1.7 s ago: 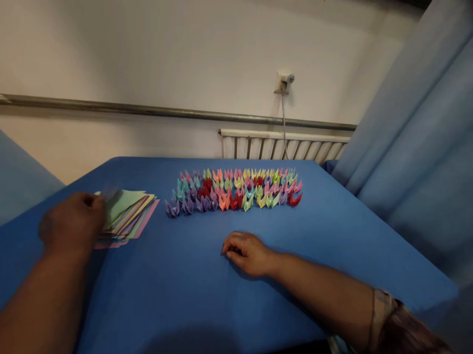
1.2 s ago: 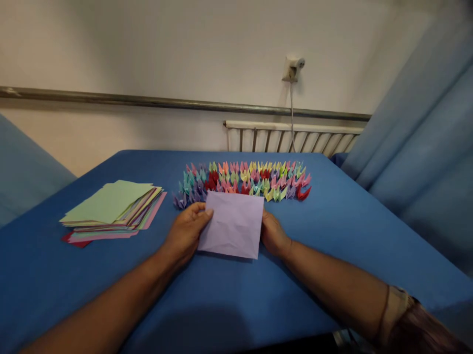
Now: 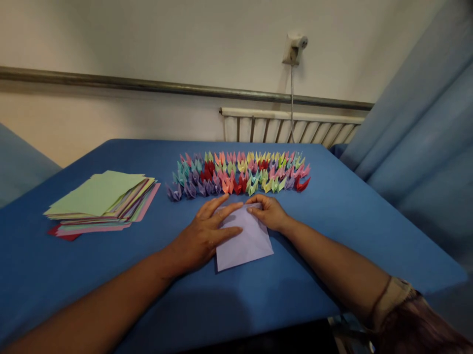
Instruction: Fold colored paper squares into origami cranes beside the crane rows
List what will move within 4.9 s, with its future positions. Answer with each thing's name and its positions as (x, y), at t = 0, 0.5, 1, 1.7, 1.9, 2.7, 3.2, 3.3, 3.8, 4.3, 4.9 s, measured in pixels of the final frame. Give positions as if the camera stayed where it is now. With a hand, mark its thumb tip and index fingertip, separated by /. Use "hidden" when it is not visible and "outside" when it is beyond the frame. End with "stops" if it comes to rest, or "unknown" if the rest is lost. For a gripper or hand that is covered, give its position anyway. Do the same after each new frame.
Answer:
lavender square paper sheet: (242, 237) (238, 228) (243, 225) (242, 225) (242, 224) (240, 224) stops
left hand: (226, 236)/(243, 231) (221, 241)/(236, 236) (227, 228)/(229, 224) (229, 227)/(227, 216) (231, 230)/(232, 215) (229, 235)/(232, 221) (228, 224)/(228, 227) (227, 223)/(226, 230) (227, 223)/(227, 228) (226, 224)/(225, 227) (224, 220)/(225, 229)
right hand: (247, 210)/(246, 207) (246, 242)/(244, 223) (261, 244)/(265, 240) (248, 227)/(255, 211) (247, 230)/(253, 211) (242, 230)/(244, 208) (240, 219)/(243, 222) (241, 218)/(243, 224) (243, 216)/(251, 227) (246, 212)/(253, 223) (244, 216)/(254, 226)

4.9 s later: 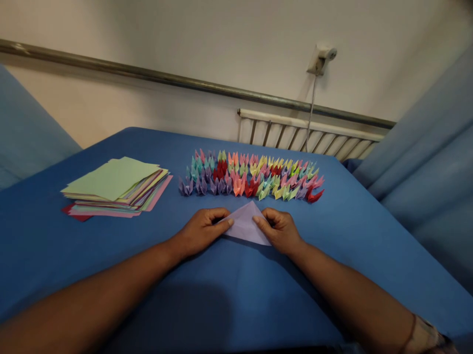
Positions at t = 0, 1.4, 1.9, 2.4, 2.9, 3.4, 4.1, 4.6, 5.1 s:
lavender square paper sheet: (247, 224) (235, 214) (235, 216) (238, 210) (239, 214) (237, 212) (235, 212) (240, 215) (239, 214)
left hand: (235, 220)/(234, 230) (243, 271)/(235, 230) (226, 263)/(211, 229) (253, 238)/(245, 210) (248, 254)/(246, 217) (245, 255)/(247, 215) (253, 260)/(251, 213) (243, 246)/(237, 210) (258, 253)/(250, 214)
right hand: (255, 219)/(264, 230) (237, 249)/(231, 225) (236, 248)/(230, 226) (238, 247)/(231, 224) (250, 255)/(251, 227) (236, 235)/(241, 209) (224, 249)/(226, 216) (239, 247)/(248, 217) (244, 247)/(252, 217)

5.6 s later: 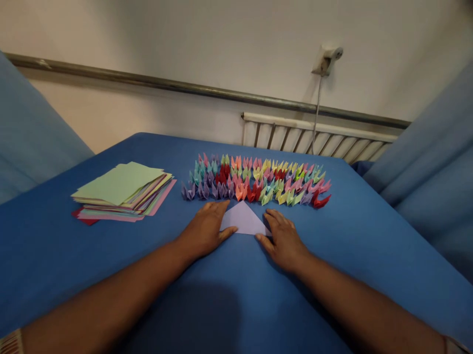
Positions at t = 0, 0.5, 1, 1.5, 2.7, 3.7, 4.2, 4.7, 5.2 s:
lavender square paper sheet: (242, 220) (247, 232) (256, 246) (264, 243) (251, 221) (252, 225) (253, 226) (255, 238) (264, 246)
left hand: (236, 228)/(232, 203) (234, 235)/(239, 241) (227, 237)/(235, 239) (243, 247)/(251, 251) (238, 230)/(242, 214) (241, 234)/(241, 209) (245, 233)/(243, 233) (246, 238)/(243, 244) (248, 237)/(238, 245)
right hand: (258, 235)/(263, 216) (269, 224)/(264, 222) (276, 231)/(269, 213) (281, 229)/(275, 215) (263, 230)/(270, 220) (264, 234)/(266, 230) (258, 244)/(264, 213) (260, 236)/(259, 232) (269, 222)/(273, 231)

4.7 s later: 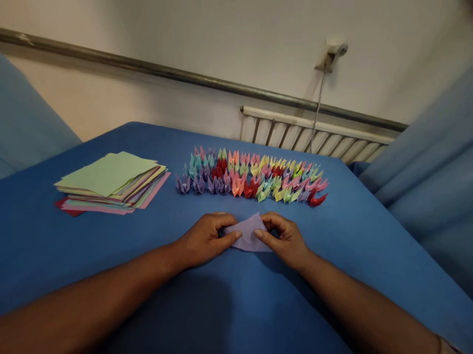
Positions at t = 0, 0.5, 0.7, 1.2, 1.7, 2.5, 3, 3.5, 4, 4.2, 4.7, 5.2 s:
lavender square paper sheet: (250, 235) (258, 243) (262, 239) (254, 223) (244, 217) (240, 216) (238, 214) (244, 218) (246, 221) (236, 214) (241, 221) (241, 220)
left hand: (241, 235)/(237, 241) (242, 233)/(232, 242) (241, 230)/(231, 240) (237, 220)/(228, 231) (230, 217)/(222, 224) (243, 268)/(237, 224) (261, 259)/(256, 218) (255, 255)/(250, 216) (255, 259)/(253, 217) (254, 260)/(251, 218) (246, 242)/(234, 206) (245, 255)/(238, 213)
right hand: (255, 233)/(254, 229) (265, 219)/(268, 228) (268, 213)/(269, 219) (273, 218)/(264, 210) (234, 271)/(235, 230) (236, 269)/(235, 230) (236, 268)/(234, 230) (246, 270)/(249, 232) (258, 236)/(254, 219) (243, 221)/(238, 211) (252, 215)/(251, 209) (250, 218)/(245, 210)

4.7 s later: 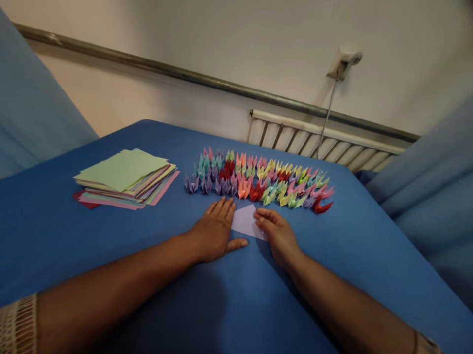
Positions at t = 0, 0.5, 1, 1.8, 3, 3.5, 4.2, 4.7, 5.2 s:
lavender square paper sheet: (246, 222) (246, 222) (247, 220) (243, 221) (244, 217) (255, 224) (252, 221) (257, 225) (258, 226)
left hand: (250, 244)/(240, 207) (249, 256)/(244, 214) (251, 257)/(247, 213) (248, 253)/(243, 212) (254, 274)/(252, 223) (251, 259)/(247, 218) (244, 225)/(245, 216) (251, 216)/(249, 210) (243, 219)/(247, 194)
right hand: (257, 218)/(256, 211) (255, 220)/(250, 212) (245, 238)/(255, 212) (239, 240)/(242, 212) (241, 246)/(248, 215) (273, 266)/(282, 238) (265, 231)/(265, 212) (271, 224)/(272, 210) (271, 227)/(269, 215)

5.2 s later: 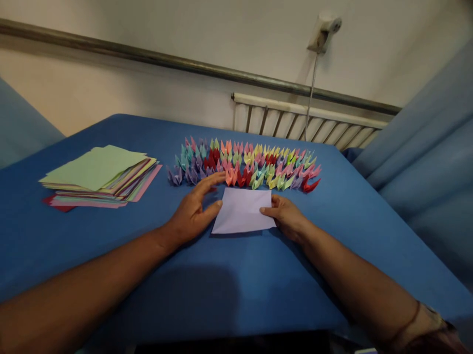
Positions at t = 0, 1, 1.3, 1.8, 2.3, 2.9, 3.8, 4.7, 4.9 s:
left hand: (226, 205)/(230, 181) (233, 210)/(232, 192) (231, 213)/(235, 197) (232, 214)/(235, 205) (235, 206)/(232, 190) (233, 203)/(234, 205) (233, 202)/(230, 210) (233, 200)/(232, 206) (232, 199)/(232, 205)
right hand: (258, 211)/(257, 200) (261, 206)/(267, 188) (257, 211)/(266, 189) (257, 214)/(266, 203) (257, 211)/(257, 198) (258, 206)/(266, 219) (259, 204)/(259, 213) stops

